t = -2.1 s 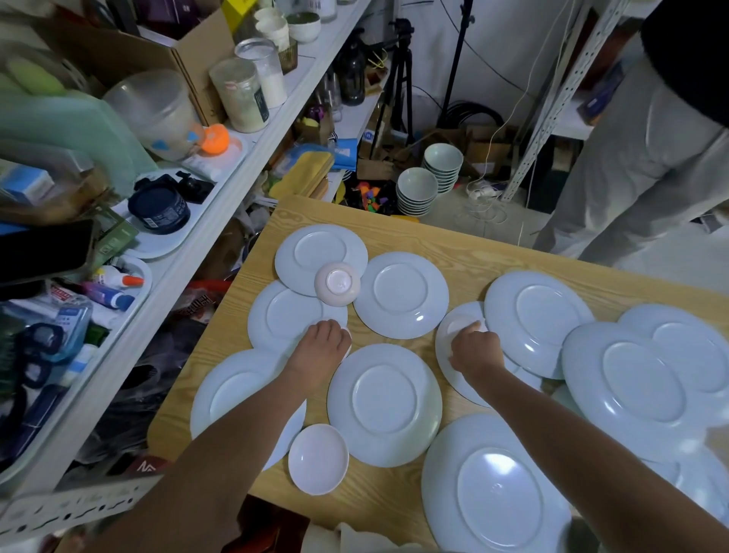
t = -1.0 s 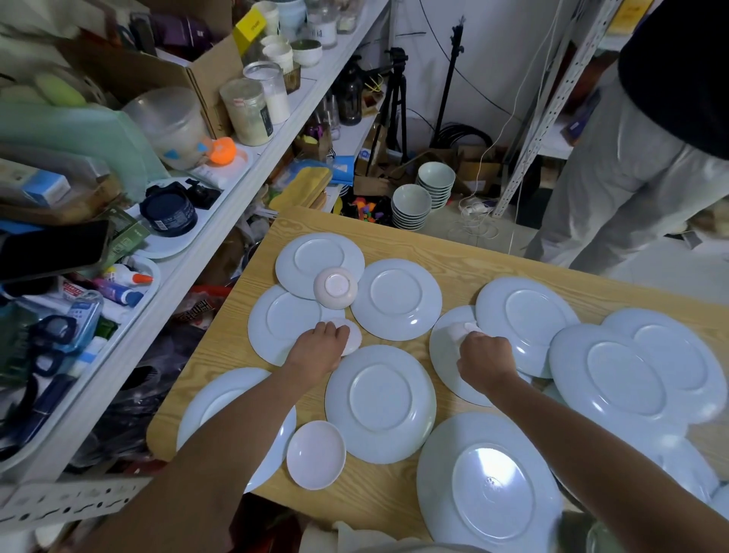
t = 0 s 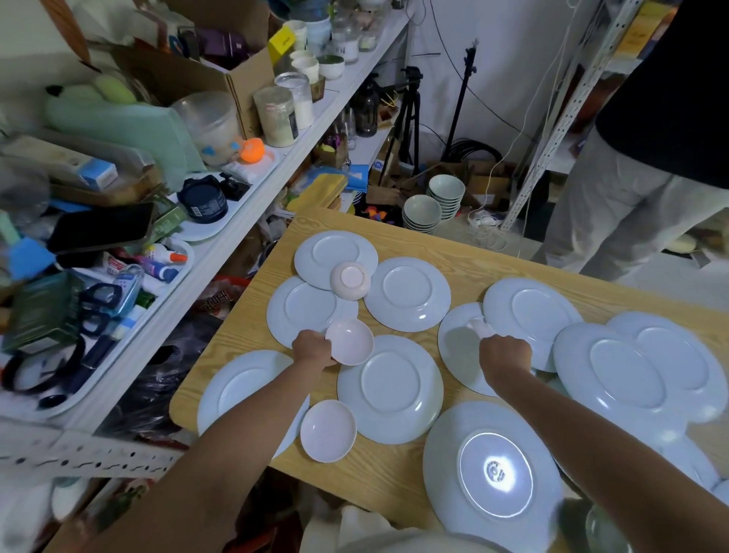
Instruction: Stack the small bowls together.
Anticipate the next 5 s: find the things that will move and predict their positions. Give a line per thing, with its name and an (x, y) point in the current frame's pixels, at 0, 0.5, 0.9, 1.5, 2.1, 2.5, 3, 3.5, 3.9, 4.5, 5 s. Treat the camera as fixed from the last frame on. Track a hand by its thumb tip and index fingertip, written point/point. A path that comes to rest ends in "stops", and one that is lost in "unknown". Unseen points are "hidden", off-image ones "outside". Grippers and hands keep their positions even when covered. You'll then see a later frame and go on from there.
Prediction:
small pale pink bowl: (349, 341) (320, 389) (328, 426) (308, 442) hidden hidden hidden hidden hidden hidden hidden
small pale pink bowl: (482, 332) (478, 350) (422, 363) (335, 423) (330, 431) stops
small pale pink bowl: (350, 279) (350, 279) (350, 279) (350, 279) (350, 279) (350, 279) (352, 278) (350, 281) (348, 292) (331, 368) (331, 412)
left hand: (328, 350)/(327, 350) (296, 383)/(297, 385) (309, 414)/(302, 416) (275, 379)/(274, 404) (277, 368)/(269, 389) (325, 330)/(308, 315) (352, 282)/(327, 286) (355, 285)/(324, 293) (351, 294)/(334, 296) (320, 390)/(317, 396) (286, 461)/(298, 458)
right hand: (500, 361)/(491, 358) (514, 364)/(509, 361) (445, 367)/(451, 377) (351, 426)/(361, 446) (377, 380)/(385, 416) (410, 347)/(422, 362) (431, 302)/(441, 305) (423, 266)/(437, 247) (421, 274)/(436, 253) (397, 305)/(411, 283) (411, 326)/(427, 301)

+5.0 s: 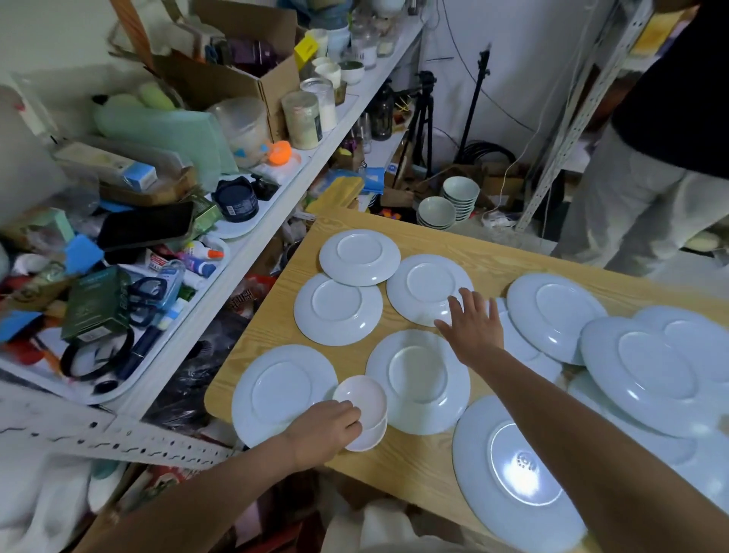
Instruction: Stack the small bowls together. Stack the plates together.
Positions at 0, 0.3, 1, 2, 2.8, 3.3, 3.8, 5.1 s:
left hand: (319, 449)/(331, 446) (356, 438)/(355, 433) (558, 377)/(527, 332) outside outside outside outside (457, 247)/(458, 273)
right hand: (439, 318)/(453, 294) (472, 337)/(490, 314) (691, 419)/(709, 391) outside outside outside outside/(727, 239) (428, 206)/(399, 206)

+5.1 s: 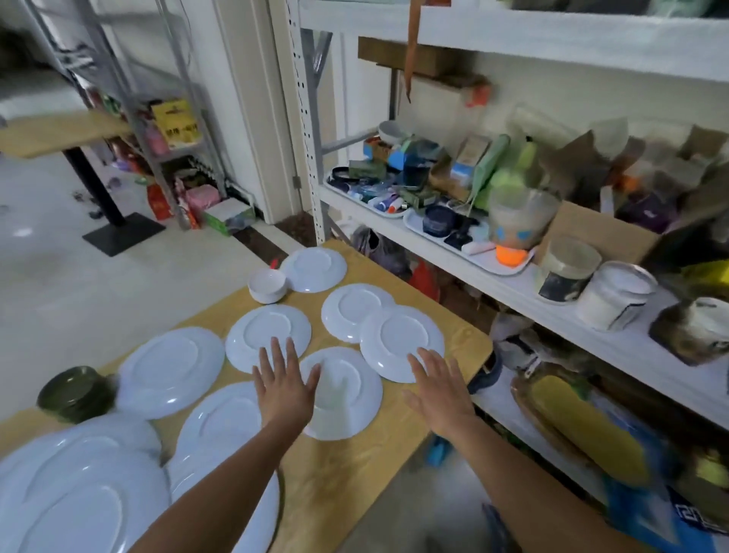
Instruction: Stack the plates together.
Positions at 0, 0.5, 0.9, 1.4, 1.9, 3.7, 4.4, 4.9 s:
white plate: (402, 341) (402, 341) (404, 340) (409, 323) (417, 319) (431, 355) stops
white plate: (337, 391) (337, 391) (337, 391) (337, 391) (337, 391) (331, 400) (369, 370) (420, 360)
left hand: (316, 362)/(285, 337) (375, 342)/(342, 333) (387, 342)/(354, 353) (383, 318)/(380, 329) (372, 321)/(377, 322) (282, 406)/(285, 430) (344, 376)/(332, 346) (389, 350)/(393, 340)
right hand: (400, 383)/(409, 348) (417, 369)/(409, 323) (420, 378)/(407, 327) (439, 355)/(424, 320) (432, 284)/(434, 292) (341, 351)/(342, 355) (402, 341)/(398, 337) (442, 328)/(448, 332)

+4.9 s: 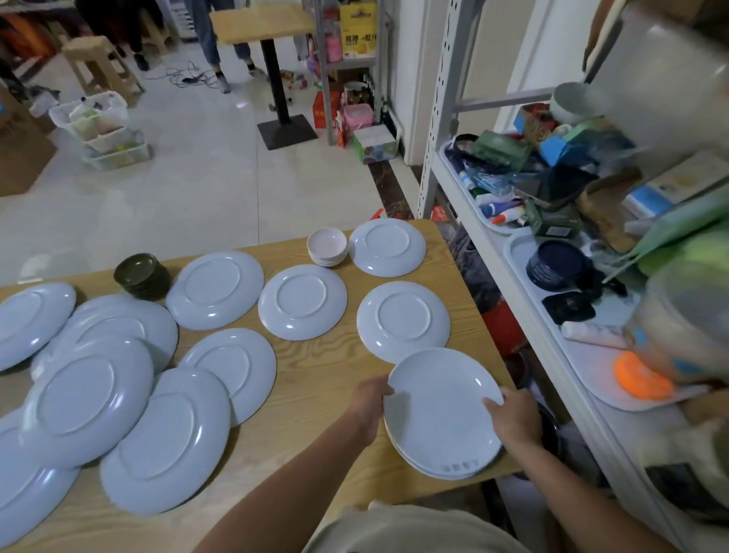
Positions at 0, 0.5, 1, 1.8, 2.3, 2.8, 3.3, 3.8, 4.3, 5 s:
white plate: (443, 410) (443, 418) (448, 438) (448, 438) (448, 438) (448, 438) hidden hidden hidden hidden
white plate: (402, 320) (402, 320) (402, 320) (396, 311) (398, 332) (440, 390) (444, 416) (441, 415) (443, 424) (443, 424)
left hand: (391, 394)/(405, 384) (394, 394)/(400, 390) (367, 341)/(357, 336) (358, 294)/(363, 318) (333, 333)/(342, 327) (386, 376)/(387, 377) (392, 402)/(388, 400) (399, 402)/(383, 400) (317, 357)/(304, 356) (273, 303)/(268, 308)
right hand: (483, 399)/(488, 408) (488, 385)/(493, 405) (453, 317)/(452, 329) (450, 293)/(435, 298) (435, 314)/(435, 303) (487, 377)/(480, 366) (494, 399)/(483, 404) (490, 391)/(491, 393) (428, 343)/(429, 338) (330, 291)/(342, 286)

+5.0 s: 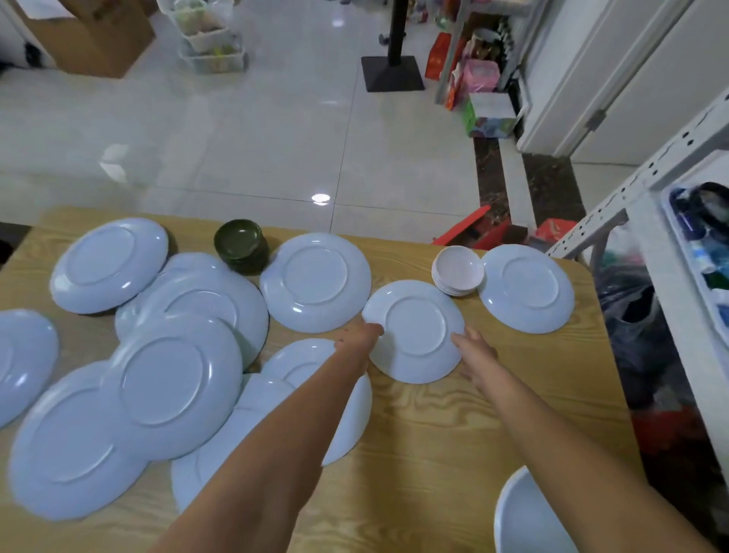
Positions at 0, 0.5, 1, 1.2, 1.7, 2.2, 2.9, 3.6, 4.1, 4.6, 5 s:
white plate: (413, 330) (422, 346) (439, 386) (443, 403) (468, 407) (572, 424) (562, 536) (555, 533) (512, 484) (505, 480) (505, 480)
left hand: (384, 329)/(368, 322) (388, 331)/(379, 333) (394, 384)/(384, 379) (389, 382)/(396, 401) (448, 407)/(403, 379) (525, 401)/(510, 398) (521, 478)/(513, 491) (538, 488)/(509, 455) (498, 431)/(482, 436) (489, 358)/(471, 325) (487, 333)/(465, 310)
right hand: (451, 333)/(460, 324) (462, 342)/(464, 346) (456, 366)/(454, 388) (454, 400)/(452, 398) (518, 468)/(499, 402) (653, 424)/(659, 426) (633, 515)/(643, 516) (625, 529)/(631, 541) (576, 469)/(570, 487) (548, 366)/(547, 333) (536, 335)/(526, 296)

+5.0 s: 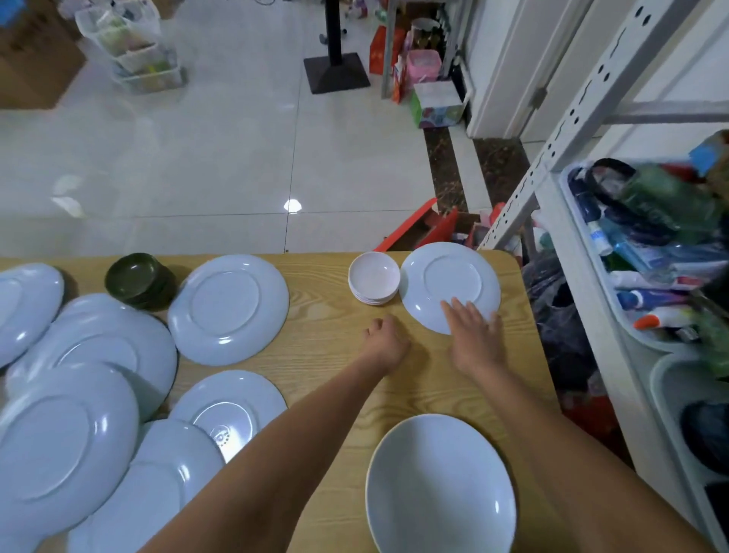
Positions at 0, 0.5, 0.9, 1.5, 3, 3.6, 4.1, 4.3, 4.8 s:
white plate: (450, 286) (446, 359) (435, 357) (433, 384) (453, 469) stops
large white plate: (51, 447) (51, 447) (51, 447) (51, 447) (51, 447) (62, 447) (73, 443) (80, 440) (93, 378)
left hand: (407, 341)/(388, 318) (406, 355)/(396, 336) (397, 350)/(386, 345) (369, 420)/(381, 410) (161, 544)/(148, 524) outside outside outside outside
right hand: (459, 336)/(446, 296) (487, 345)/(487, 348) (473, 315)/(472, 322) (488, 383)/(488, 363) (359, 471)/(377, 445) (138, 464)/(162, 438) (106, 453)/(109, 441) (99, 443)/(115, 433) (158, 386)/(149, 406)

